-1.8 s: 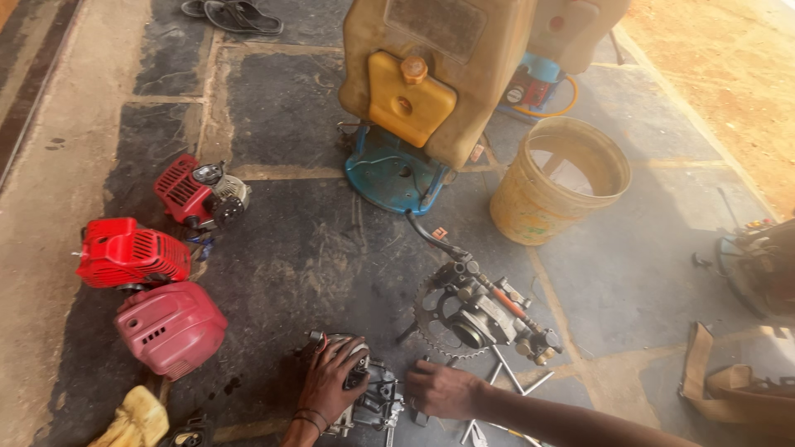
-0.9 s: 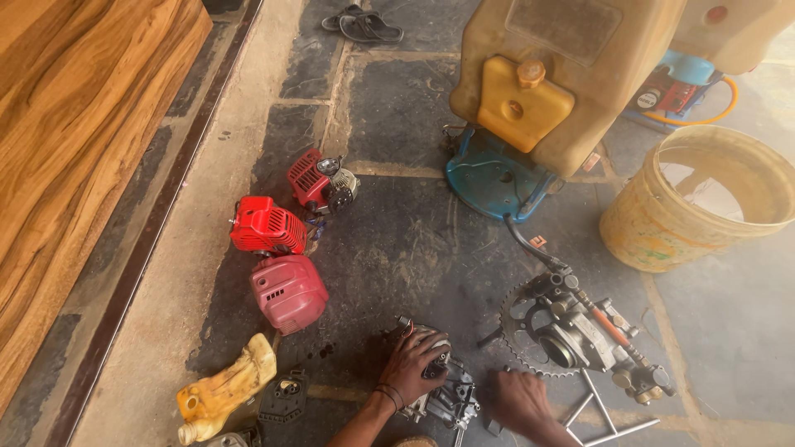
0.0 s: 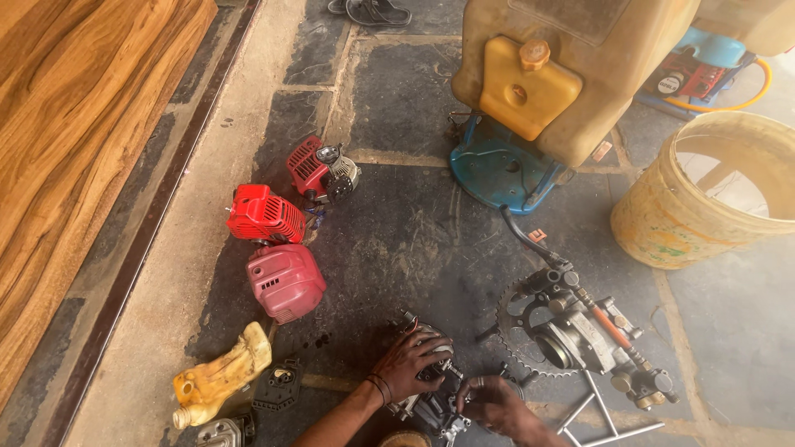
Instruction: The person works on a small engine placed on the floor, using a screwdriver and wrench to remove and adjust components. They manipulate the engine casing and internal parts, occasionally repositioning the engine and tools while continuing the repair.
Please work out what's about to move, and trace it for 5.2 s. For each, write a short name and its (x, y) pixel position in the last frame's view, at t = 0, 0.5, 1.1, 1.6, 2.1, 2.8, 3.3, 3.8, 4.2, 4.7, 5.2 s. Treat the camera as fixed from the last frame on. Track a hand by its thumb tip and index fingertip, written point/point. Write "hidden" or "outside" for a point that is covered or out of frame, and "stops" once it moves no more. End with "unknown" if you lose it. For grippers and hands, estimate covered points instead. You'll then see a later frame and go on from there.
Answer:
small metal engine block: (427, 385) (431, 387) (434, 382) (438, 391) (442, 386) (444, 387) (448, 386) (448, 389) (450, 391) (447, 387) (444, 384)
teal-handled screwdriver: hidden hidden hidden hidden (501, 416) (505, 403) (505, 442) outside (490, 445) (490, 437) (472, 431)
right hand: (462, 408)/(460, 408) (499, 378)/(500, 373) outside/(468, 407) (506, 429)/(498, 414) (501, 408)/(495, 406) (510, 411)/(507, 405) outside/(506, 446) (496, 445)/outside outside/(491, 445) (491, 433)/(488, 427) (450, 440)/(454, 427)

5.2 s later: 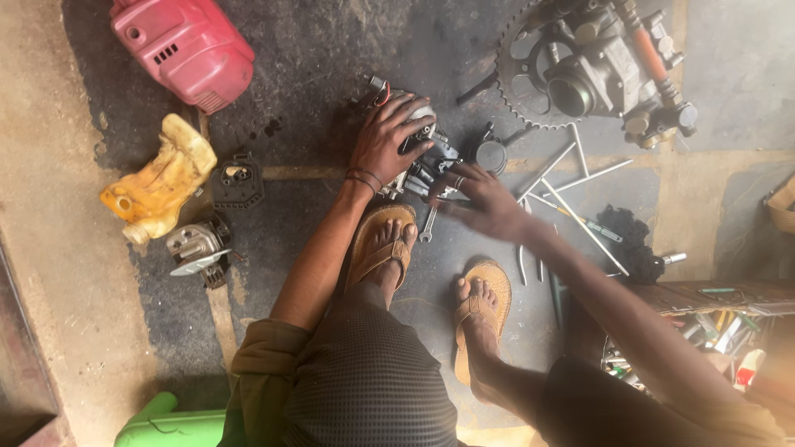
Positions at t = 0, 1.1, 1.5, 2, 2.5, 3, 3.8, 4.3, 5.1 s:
small metal engine block: (417, 155) (408, 141) (408, 140) (407, 151) (412, 159) (423, 164) (381, 150) (362, 136) (303, 328)
teal-handled screwdriver: (456, 202) (441, 108) (425, 108) (438, 112) hidden hidden (543, 350) (543, 350) hidden
left hand: (432, 148)/(432, 122) (406, 120)/(412, 101) (410, 116)/(414, 99) (416, 128)/(416, 106) (413, 130)/(424, 105) (410, 133)/(423, 121) (330, 108)/(333, 87) (319, 155)/(311, 130) (337, 277)/(327, 207)
right hand: (432, 214)/(434, 199) (448, 131)/(443, 131) (443, 127)/(431, 125) (440, 133)/(441, 121) (420, 144)/(407, 139) (536, 261)/(539, 237) (562, 333)/(571, 317) (695, 416)/(713, 395) outside

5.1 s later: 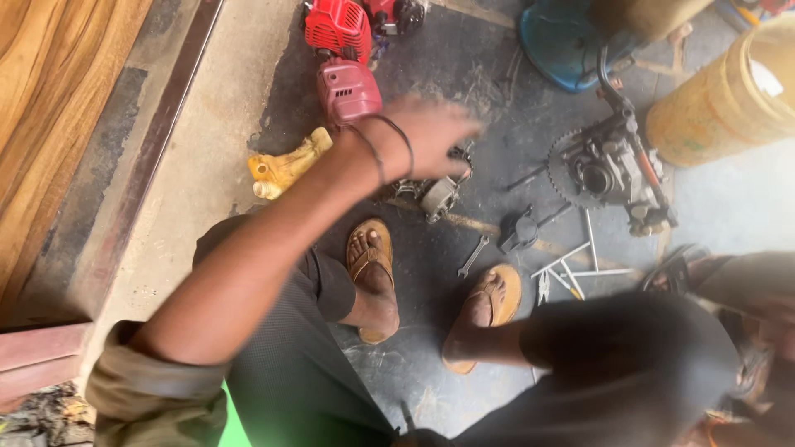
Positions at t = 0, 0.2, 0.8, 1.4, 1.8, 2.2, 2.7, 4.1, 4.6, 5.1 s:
small metal engine block: (435, 184) (435, 184) (435, 184) (439, 164) (436, 170) (431, 162) (434, 208) (447, 234) (440, 247) (449, 244)
left hand: (455, 171)/(462, 131) (419, 200)/(417, 179) (323, 234)/(340, 187) (418, 183)/(412, 141) (408, 179)/(410, 144) (411, 196)/(390, 149) (410, 232)/(396, 182) (443, 261)/(433, 211) (448, 257)/(433, 223) (436, 253)/(428, 230)
right hand: (670, 288)/(681, 262) (616, 239)/(624, 214) (616, 228)/(621, 225) (581, 215)/(586, 193) (574, 217)/(577, 169) (558, 199)/(561, 174) (572, 223)/(557, 175) (555, 250)/(543, 211) (571, 272)/(556, 227) (589, 275)/(560, 225)

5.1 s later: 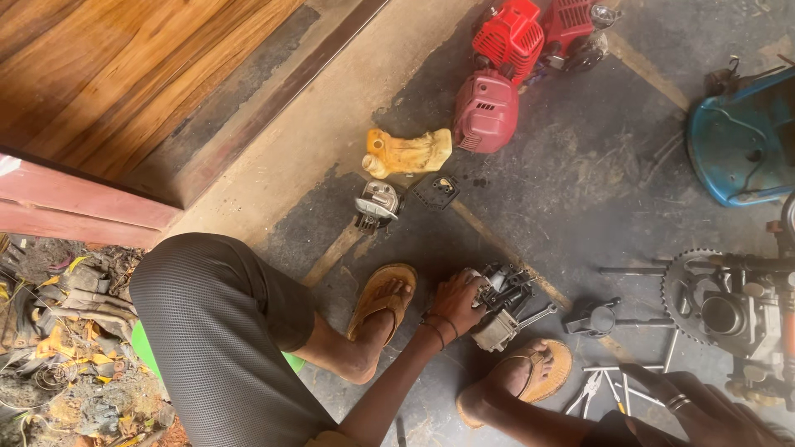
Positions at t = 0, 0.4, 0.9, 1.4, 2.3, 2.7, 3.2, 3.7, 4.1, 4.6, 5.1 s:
black plastic air filter housing: (436, 190) (436, 190) (436, 190) (441, 196) (437, 200) (544, 197) (710, 323) (667, 339) (704, 357) (620, 358) (486, 275)
small silver carburetor: hidden hidden hidden hidden hidden hidden (674, 331) (677, 340) (699, 348) (680, 349) (667, 348)
left hand: (482, 307)/(485, 282) (481, 297)/(479, 282) (481, 287)/(469, 263) (454, 219)/(438, 177) (450, 217)/(430, 177) (553, 219)/(539, 183) (683, 363)/(686, 303) (694, 397)/(667, 297) (691, 409)/(695, 298) (602, 414)/(618, 294) (488, 272)/(488, 234)
right hand: (634, 413)/(625, 350) (639, 417)/(628, 360) (647, 404)/(643, 356) (655, 411)/(658, 364) (626, 404)/(626, 349) (655, 393)/(665, 345) (676, 393)/(712, 309) (636, 388)/(673, 309) (642, 388)/(685, 307) (654, 402)/(703, 316) (657, 382)/(671, 316)

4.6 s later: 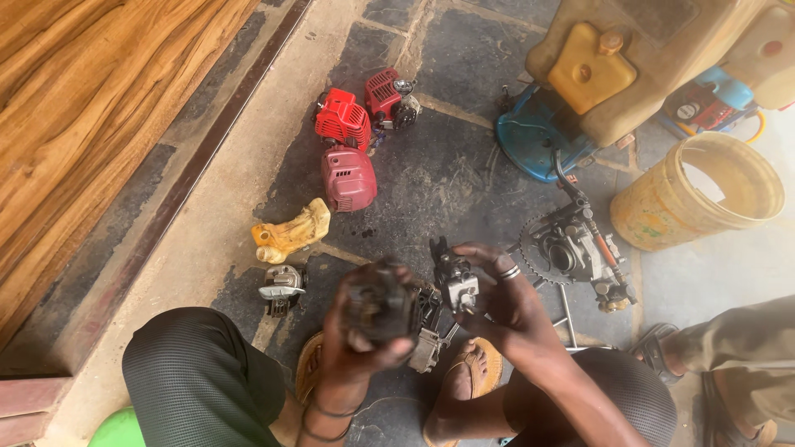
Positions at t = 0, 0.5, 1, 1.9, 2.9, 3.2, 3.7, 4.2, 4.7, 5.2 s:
black plastic air filter housing: (379, 305) (341, 299) (359, 278) (351, 278) (358, 276) (366, 272) (381, 262) (387, 259) (418, 257) (422, 272)
small silver carburetor: (457, 282) (469, 285) (447, 282) (431, 286) (426, 287) (419, 286) (417, 288) (412, 293) hidden hidden
left hand: (410, 350)/(389, 266) (347, 296)/(338, 267) (376, 285)/(367, 273) (370, 287)/(355, 270) (375, 285)/(361, 272) (383, 281)/(369, 268) (396, 273)/(381, 259) (399, 270)/(386, 255) (423, 268)/(409, 252) (411, 281)/(406, 268)
right hand: (461, 325)/(458, 253) (470, 311)/(465, 262) (455, 293)/(457, 288) (438, 291)/(439, 289) (432, 291)/(436, 293) (425, 289)/(430, 294) (420, 296)/(430, 299) (406, 300)/(420, 296) (437, 275)/(433, 272) (435, 288)/(441, 282)

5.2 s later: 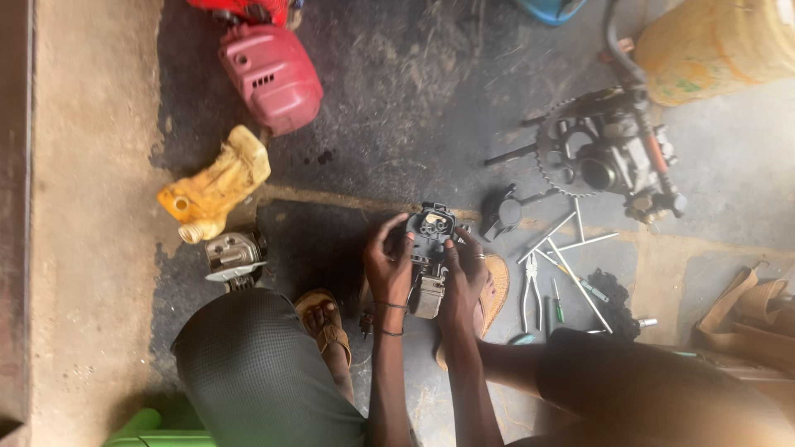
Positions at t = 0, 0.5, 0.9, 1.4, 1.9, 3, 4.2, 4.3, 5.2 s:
small metal engine block: (419, 283) (419, 283) (419, 283) (419, 283) (419, 283) (406, 277) (410, 267) (407, 267) (399, 295)
black plastic air filter housing: (430, 232) (423, 237) (423, 232) (422, 234) (421, 234) (420, 241) (435, 278) (433, 283) (433, 285)
left hand: (414, 234)/(405, 216) (401, 238)/(397, 217) (400, 235)/(399, 216) (400, 238)/(401, 216) (413, 233)/(404, 215) (410, 222)/(390, 216) (445, 287)/(428, 251) (445, 292)/(428, 254) (447, 311)/(430, 270)
right hand: (446, 244)/(453, 228) (443, 245)/(452, 232) (439, 243)/(450, 233) (438, 242)/(446, 231) (442, 240)/(444, 233) (442, 260)/(433, 272) (450, 277)/(445, 268) (451, 279)/(454, 268) (450, 274)/(458, 268)

